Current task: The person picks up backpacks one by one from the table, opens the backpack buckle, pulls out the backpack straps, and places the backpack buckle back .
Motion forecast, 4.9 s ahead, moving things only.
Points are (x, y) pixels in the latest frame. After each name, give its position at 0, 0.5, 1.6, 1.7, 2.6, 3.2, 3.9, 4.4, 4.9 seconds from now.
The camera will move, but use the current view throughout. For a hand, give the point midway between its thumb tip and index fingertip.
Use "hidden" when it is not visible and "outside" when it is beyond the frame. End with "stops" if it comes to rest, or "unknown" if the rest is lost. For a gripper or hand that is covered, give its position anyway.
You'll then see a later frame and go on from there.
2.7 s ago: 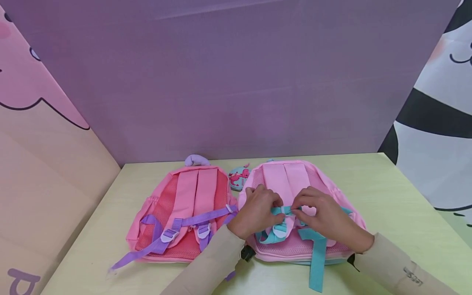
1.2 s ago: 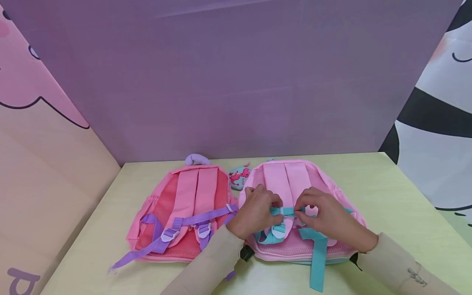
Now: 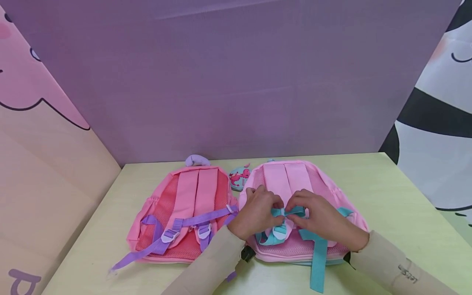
teal backpack strap: (287, 212) (286, 212) (289, 212) (290, 212) (300, 212) (297, 215) stops
right hand: (295, 214) (297, 213) (305, 211) (307, 211) (333, 191) (327, 206) (294, 213) (298, 212) (300, 212)

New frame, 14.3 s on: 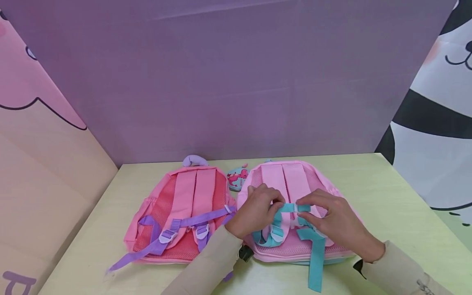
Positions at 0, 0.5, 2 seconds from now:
teal backpack strap: (291, 207) (292, 207) (298, 214)
small white strap buckle: (296, 207) (301, 206) (325, 211)
left hand: (292, 205) (290, 205) (278, 196)
right hand: (305, 209) (310, 208) (330, 210)

